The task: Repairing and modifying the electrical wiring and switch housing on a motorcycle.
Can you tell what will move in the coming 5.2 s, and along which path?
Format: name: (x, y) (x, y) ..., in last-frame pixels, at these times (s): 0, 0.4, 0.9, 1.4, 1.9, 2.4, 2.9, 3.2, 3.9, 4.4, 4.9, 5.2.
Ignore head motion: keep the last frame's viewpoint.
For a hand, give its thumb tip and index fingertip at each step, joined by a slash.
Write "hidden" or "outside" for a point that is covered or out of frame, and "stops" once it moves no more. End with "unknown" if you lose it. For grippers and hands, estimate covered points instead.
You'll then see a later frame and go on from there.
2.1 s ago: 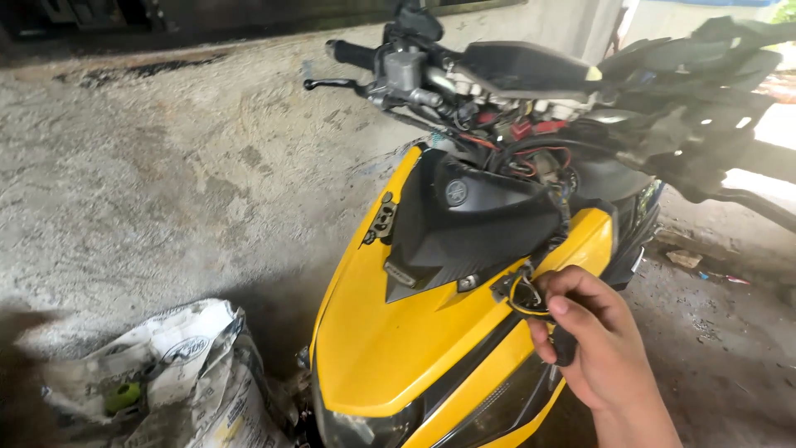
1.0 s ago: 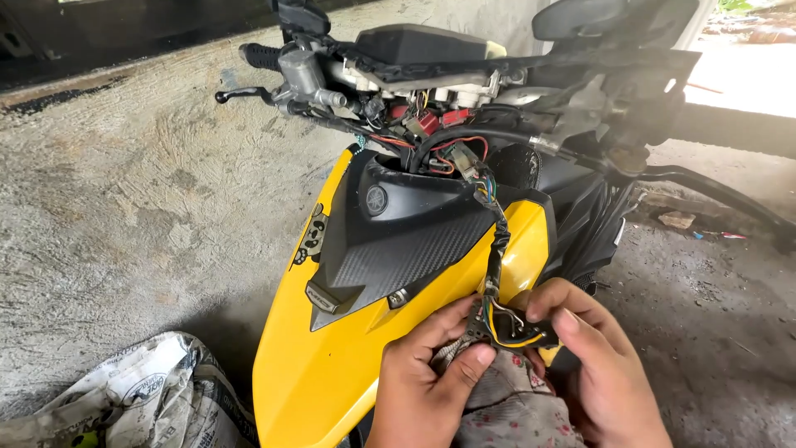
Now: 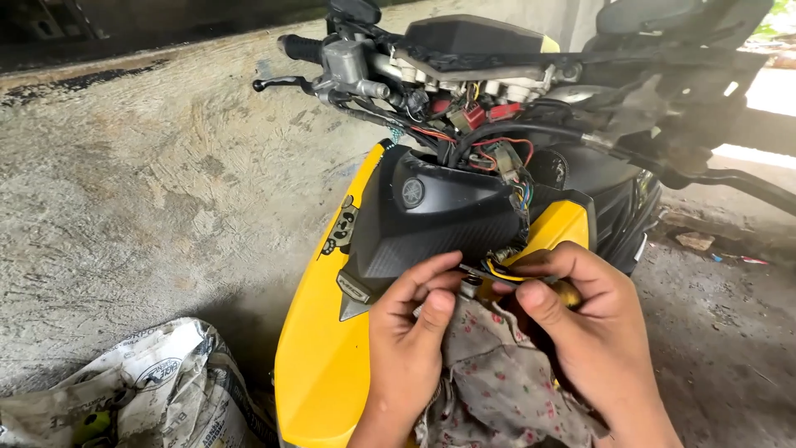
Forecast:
black switch housing with wires: (500, 276) (496, 274) (497, 277) (494, 278) (496, 280) (499, 280) (497, 280) (494, 285) (503, 282) (508, 275) (496, 296) (499, 320)
gray floral rag: (498, 380) (498, 377) (496, 376) (496, 374) (495, 373) (501, 371) (507, 371) (507, 374) (503, 375) (499, 383) (500, 404) (500, 425)
yellow and black screwdriver: (561, 294) (557, 297) (556, 298) (555, 299) (555, 300) (561, 297) (562, 299) (555, 303) (562, 303) (543, 316) (548, 320) (548, 333)
small metal spring: hidden (468, 278) (469, 281) (468, 285) (469, 288) (474, 292) (472, 293) (466, 290) hidden hidden hidden hidden
left hand: (455, 294)/(455, 262) (469, 302)/(458, 271) (466, 305)/(458, 276) (466, 308)/(459, 279) (469, 313)/(460, 286) (477, 316)/(467, 288) (478, 312)/(468, 284) (469, 300)/(460, 290) (445, 290)/(447, 290) (451, 292)/(454, 287) (440, 299)/(445, 298) (437, 314)/(440, 309)
right hand: (526, 288)/(523, 283) (520, 290)/(517, 278) (518, 293)/(516, 279) (516, 293)/(515, 278) (518, 295)/(513, 281) (536, 291)/(522, 278) (531, 293)/(518, 279) (521, 304)/(514, 288) (526, 298)/(519, 282) (562, 279)/(534, 271) (510, 314)/(508, 285) (501, 337)/(499, 300)

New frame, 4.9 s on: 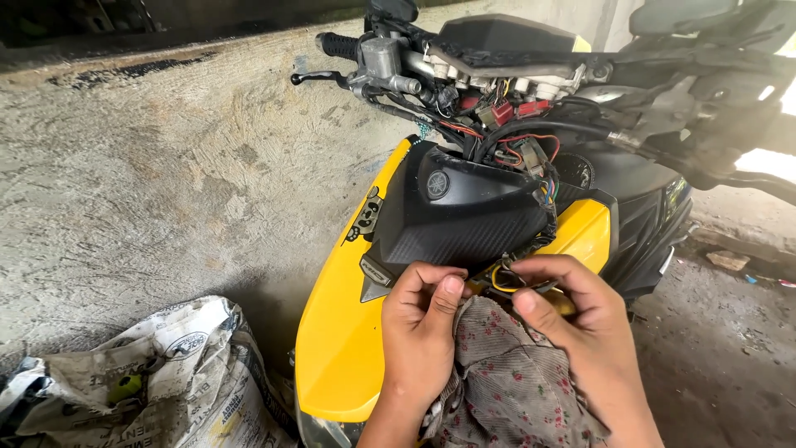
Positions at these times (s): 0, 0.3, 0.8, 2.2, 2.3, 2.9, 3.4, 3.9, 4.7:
black switch housing with wires: (510, 276) (512, 298) (524, 313) (509, 291) stops
gray floral rag: (510, 376) (509, 394) (498, 407) (421, 426) (427, 425) (439, 429) (433, 418) (463, 414) (454, 384)
yellow and black screwdriver: (557, 302) (557, 315) (562, 330) (509, 391) (508, 397) (525, 419) (501, 391) (530, 362) (512, 379)
small metal spring: hidden hidden hidden (396, 368) (405, 375) (426, 369) (417, 364) (432, 381) hidden
left hand: (457, 279)/(462, 279) (454, 292)/(457, 288) (452, 308)/(454, 306) (394, 375)/(396, 356) (405, 382)/(405, 366) (421, 379)/(420, 369) (415, 371)/(414, 362) (432, 384)/(428, 376) (445, 405)/(434, 395)
right hand: (522, 295)/(521, 271) (513, 318)/(512, 285) (512, 347)/(511, 285) (465, 379)/(465, 356) (460, 378)/(455, 355) (469, 415)/(459, 397) (458, 395)/(448, 383) (504, 361)/(491, 342) (488, 383)/(489, 363)

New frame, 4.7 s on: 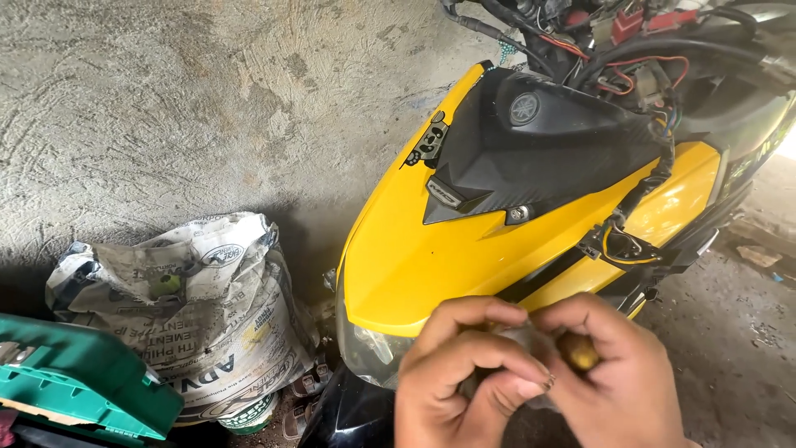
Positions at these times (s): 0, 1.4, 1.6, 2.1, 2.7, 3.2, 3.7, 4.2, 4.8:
gray floral rag: (525, 348) (516, 403) (519, 400) (506, 400) (511, 397) (519, 403) (511, 382) (517, 384) (511, 381)
yellow and black screwdriver: (578, 352) (587, 356) (580, 354) (565, 360) (582, 362) (576, 354) (593, 357) (586, 349) (607, 361)
left hand: (541, 376)/(528, 362) (512, 349)/(512, 347) (518, 356)/(511, 352) (503, 343)/(500, 341) (502, 343)/(500, 344) (523, 363)/(510, 352) (499, 346)/(493, 322) (506, 350)/(504, 341) (492, 340)/(493, 333)
right hand: (548, 351)/(553, 330) (534, 360)/(531, 335) (533, 349)/(533, 340) (526, 363)/(524, 346) (524, 363)/(521, 338) (531, 357)/(539, 345) (541, 367)/(539, 335) (535, 347)/(535, 329) (549, 346)/(554, 332)

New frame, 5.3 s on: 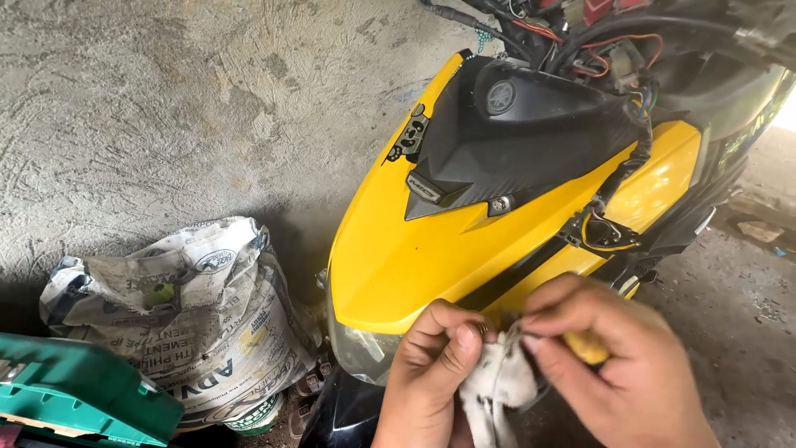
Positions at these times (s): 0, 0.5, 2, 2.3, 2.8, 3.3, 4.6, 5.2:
gray floral rag: (500, 380) (497, 377) (504, 395) (510, 386) (500, 383) (477, 390) stops
yellow and black screwdriver: (586, 346) (586, 342) (575, 354) (599, 342) (577, 332) (533, 323) stops
small metal spring: (480, 327) (481, 327) (505, 339) (494, 327) (491, 323) (467, 301) hidden (474, 318)
left hand: (471, 329)/(479, 331) (469, 328)/(479, 322) (506, 344)/(497, 327) (494, 337)/(490, 325) (486, 330)/(484, 322) (461, 312)/(461, 307) (479, 330)/(473, 322) (474, 325)/(454, 295)
right hand: (526, 352)/(534, 341) (528, 340)/(530, 323) (530, 354)/(521, 341) (541, 344)/(545, 325) (518, 331)/(526, 325) (488, 327)/(484, 304) (498, 328)/(499, 322) (493, 331)/(497, 326)

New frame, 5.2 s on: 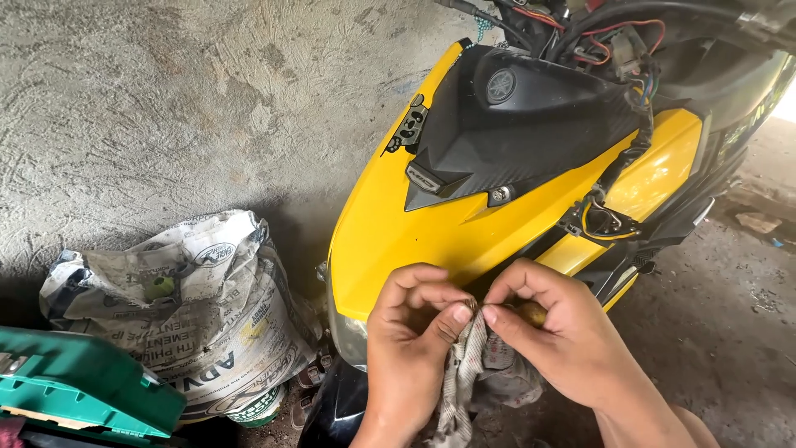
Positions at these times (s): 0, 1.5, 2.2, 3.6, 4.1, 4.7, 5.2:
gray floral rag: (475, 373) (477, 373) (480, 376) (499, 358) (494, 360) (454, 383) (475, 373)
yellow and black screwdriver: (530, 312) (555, 316) (544, 319) (572, 305) (567, 306) (547, 326) (547, 318)
small metal spring: (471, 304) (470, 301) hidden (426, 301) (425, 306) (451, 310) (458, 309)
left hand: (471, 311)/(451, 280) (467, 310)/(465, 303) (479, 322)/(472, 311) (407, 303)/(431, 298) (410, 307)/(417, 299) (441, 318)/(441, 300) (476, 320)/(477, 314)
right hand: (491, 317)/(494, 312) (505, 326)/(507, 312) (501, 327)/(505, 315) (526, 300)/(529, 285) (521, 302)/(524, 288) (498, 334)/(494, 307) (499, 311)/(502, 299)

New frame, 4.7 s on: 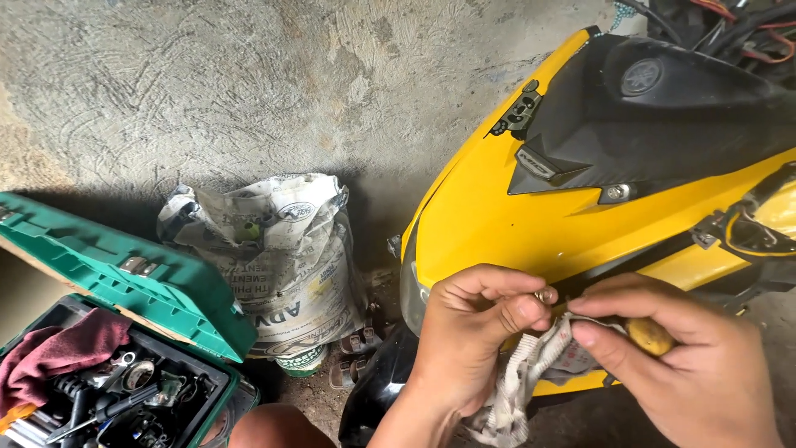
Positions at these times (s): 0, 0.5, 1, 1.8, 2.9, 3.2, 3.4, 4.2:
gray floral rag: (532, 371) (556, 366) (562, 356) (525, 356) (181, 417) (207, 414) (232, 393) (232, 395)
yellow and black screwdriver: (647, 333) (647, 325) (670, 336) (607, 320) (223, 365) (244, 358) (262, 352) (266, 356)
left hand: (533, 303)/(533, 285) (569, 312)/(572, 306) (552, 303)/(553, 291) (521, 293)/(520, 274) (158, 399)/(141, 386) (168, 403)/(151, 392) (171, 404)/(150, 390) (186, 412)/(188, 361)
right hand: (583, 332)/(584, 304) (588, 309)/(594, 297) (594, 332)/(597, 317) (556, 304)/(562, 286) (194, 374)/(197, 369) (218, 368)/(223, 360) (237, 363)/(243, 354) (240, 369)/(247, 361)

